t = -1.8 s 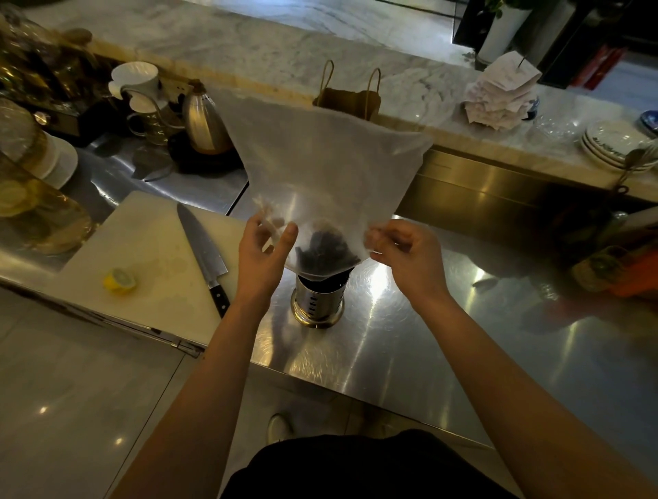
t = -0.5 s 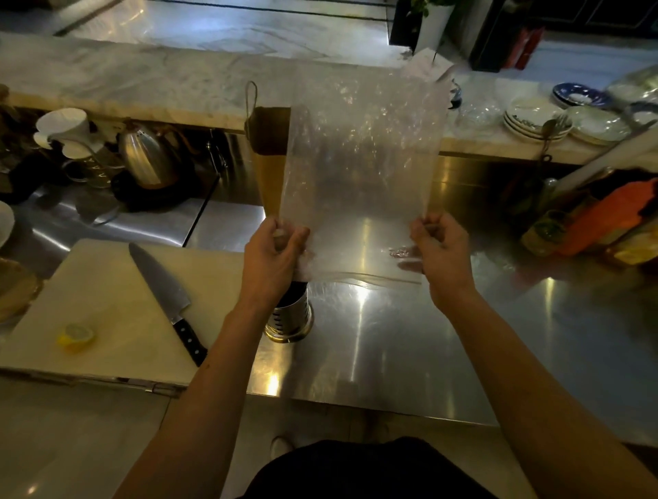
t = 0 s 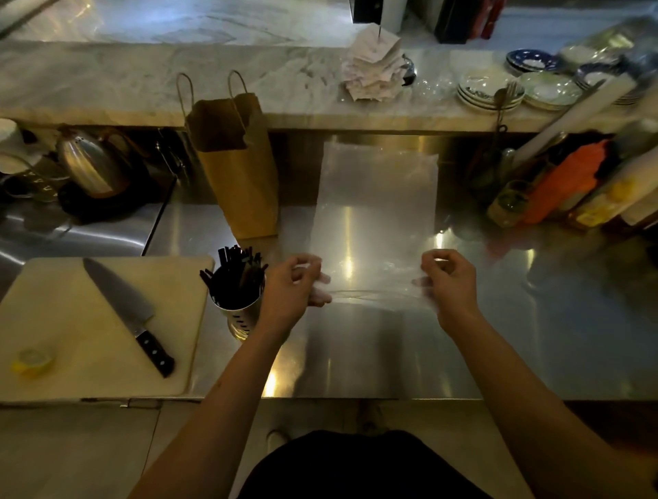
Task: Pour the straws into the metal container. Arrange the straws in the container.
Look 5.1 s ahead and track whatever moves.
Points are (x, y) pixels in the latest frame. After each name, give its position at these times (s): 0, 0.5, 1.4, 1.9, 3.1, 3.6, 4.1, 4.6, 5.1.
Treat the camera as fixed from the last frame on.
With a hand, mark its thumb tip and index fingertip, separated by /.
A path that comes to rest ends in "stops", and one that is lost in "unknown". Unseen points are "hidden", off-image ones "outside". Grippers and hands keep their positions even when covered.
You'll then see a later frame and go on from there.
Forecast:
clear plastic bag: (375, 224) (396, 285) (360, 239) stops
perforated metal container: (242, 314) (242, 314) (242, 314) (245, 312) (333, 305) stops
bunch of black straws: (235, 276) (235, 276) (235, 276) (221, 267) (337, 250) (325, 248) stops
left hand: (318, 263)/(320, 265) (334, 311)/(326, 306) (256, 325)/(208, 322) (241, 315)/(225, 277) (312, 268)/(304, 254) (313, 258)/(314, 248) (314, 257)/(316, 245) (318, 262)/(320, 254) (317, 261)/(319, 251)
right hand: (425, 259)/(425, 260) (423, 317)/(425, 302) (299, 308)/(306, 267) (247, 310)/(258, 271) (368, 254)/(363, 239) (354, 250)/(350, 240) (364, 252)/(364, 241) (364, 254)/(363, 249) (378, 228)/(376, 221)

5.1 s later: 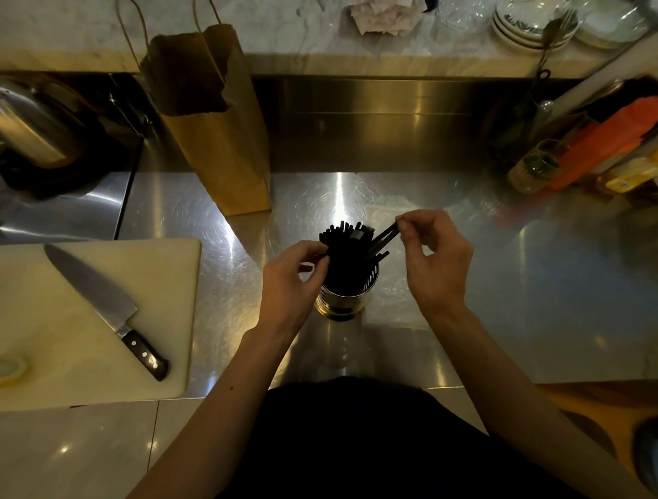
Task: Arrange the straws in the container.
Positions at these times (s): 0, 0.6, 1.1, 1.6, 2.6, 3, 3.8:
left hand: (327, 259)/(329, 247) (351, 240)/(338, 214) (330, 221)/(325, 203) (320, 218)/(325, 210) (330, 251)/(334, 239) (332, 248)/(333, 237) (334, 234)/(333, 224)
right hand: (404, 222)/(403, 214) (482, 205)/(488, 195) (424, 238)/(427, 229) (411, 243)/(406, 236) (373, 237)/(365, 227) (374, 239)/(367, 227) (388, 232)/(389, 216)

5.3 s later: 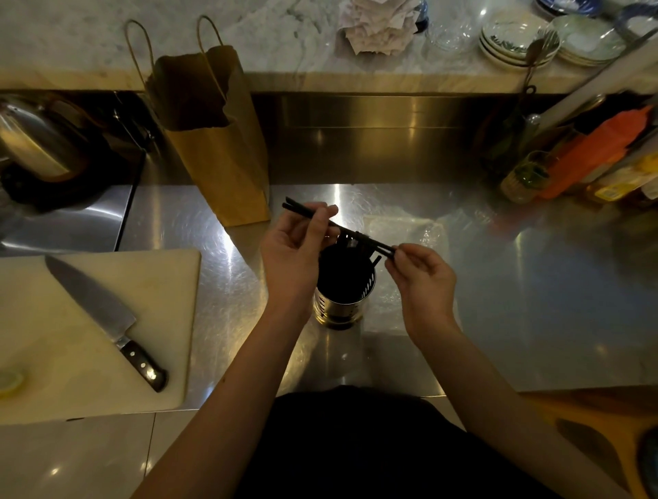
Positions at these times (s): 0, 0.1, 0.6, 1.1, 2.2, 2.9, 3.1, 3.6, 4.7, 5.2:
left hand: (319, 212)/(322, 205) (305, 206)/(315, 201) (336, 261)/(339, 253) (335, 253)/(333, 231) (331, 253)/(335, 238) (311, 209)/(307, 198) (348, 225)/(327, 201) (321, 215)/(330, 209) (348, 266)/(340, 245) (345, 263)/(328, 236)
right hand: (396, 257)/(398, 248) (392, 256)/(392, 247) (370, 252)/(367, 242) (360, 251)/(356, 239) (368, 249)/(369, 239) (478, 199)/(478, 197) (425, 227)/(429, 225) (374, 271)/(373, 267) (395, 235)/(387, 216) (352, 251)/(361, 213)

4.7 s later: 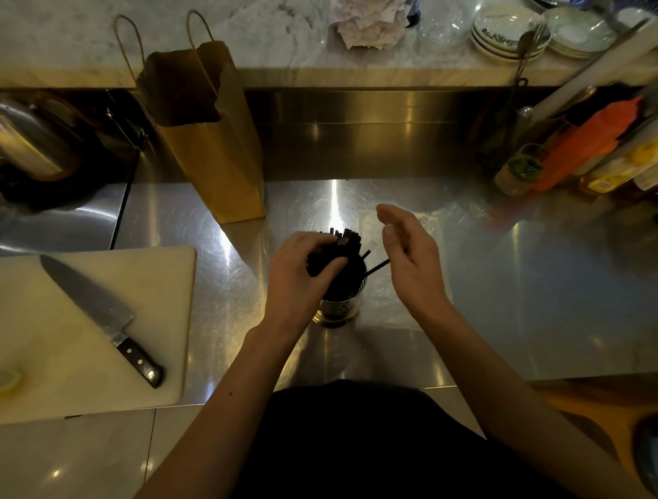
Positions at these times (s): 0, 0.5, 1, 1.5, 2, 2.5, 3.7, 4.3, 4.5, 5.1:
left hand: (341, 259)/(333, 237) (338, 256)/(322, 229) (334, 250)/(322, 227) (327, 244)/(318, 225) (334, 221)/(317, 197) (362, 248)/(333, 201) (357, 263)/(356, 261) (331, 255)/(322, 227) (346, 269)/(322, 226) (351, 265)/(326, 218)
right hand: (387, 226)/(379, 208) (345, 244)/(353, 206) (355, 236)/(352, 234) (389, 200)/(384, 192) (480, 185)/(479, 181) (429, 220)/(429, 214) (366, 235)/(361, 216) (358, 243)/(363, 212) (356, 252)/(367, 220) (373, 253)/(378, 227)

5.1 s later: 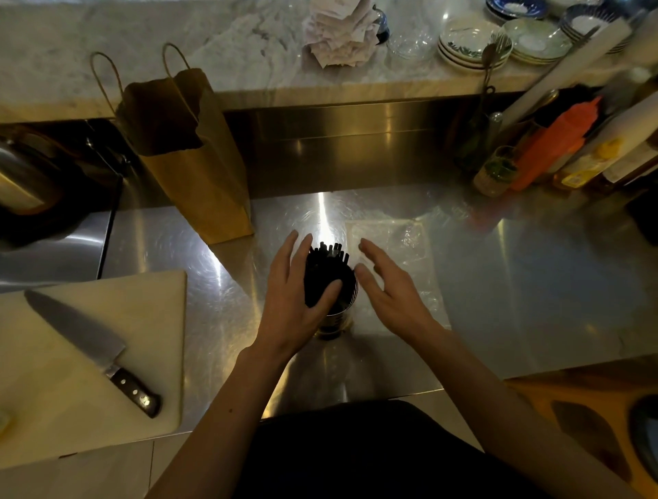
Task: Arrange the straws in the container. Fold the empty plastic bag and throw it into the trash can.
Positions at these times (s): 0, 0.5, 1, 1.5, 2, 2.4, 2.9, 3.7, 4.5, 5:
clear plastic bag: (409, 262) (409, 262) (409, 262) (431, 285) (449, 285) (428, 289) (507, 282) (631, 286) (648, 258) (655, 230)
left hand: (341, 278)/(313, 234) (438, 269)/(420, 238) (391, 280)/(353, 271) (387, 284)/(391, 288) (391, 285)/(393, 281) (346, 297)/(351, 275) (376, 257)/(422, 266) (594, 259)/(558, 243) outside/(612, 249) (609, 269)/(566, 204)
right hand: (361, 264)/(364, 238) (448, 263)/(459, 245) (439, 279)/(446, 268) (457, 271)/(451, 268) (493, 277)/(481, 262) (503, 285)/(480, 254) (581, 195)/(597, 196) outside outside/(653, 214) outside

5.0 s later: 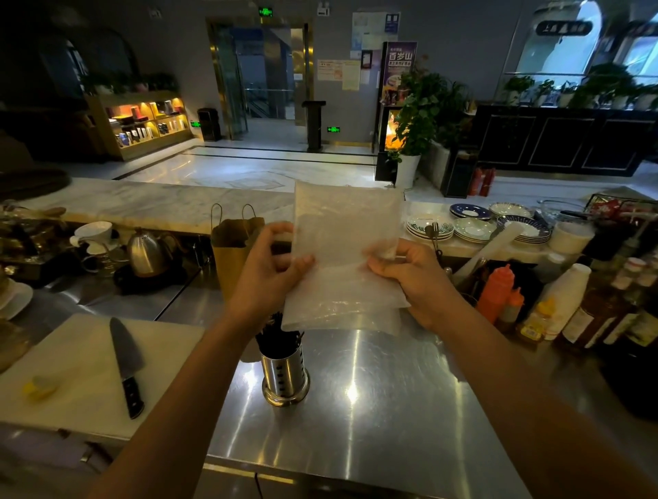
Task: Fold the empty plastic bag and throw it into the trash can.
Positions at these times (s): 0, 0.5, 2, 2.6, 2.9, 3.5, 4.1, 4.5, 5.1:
clear plastic bag: (344, 257) (351, 266) (331, 277) (332, 278) (323, 269) (192, 282) outside outside hidden
left hand: (309, 256)/(299, 236) (316, 283)/(318, 246) (312, 276)/(313, 254) (306, 272)/(310, 259) (299, 291)/(300, 263) (166, 315)/(165, 292) outside unknown
right hand: (368, 260)/(364, 249) (379, 252)/(378, 237) (382, 230)/(365, 228) (351, 281)/(355, 250) (339, 273)/(344, 244) (222, 282)/(228, 255) outside outside unknown

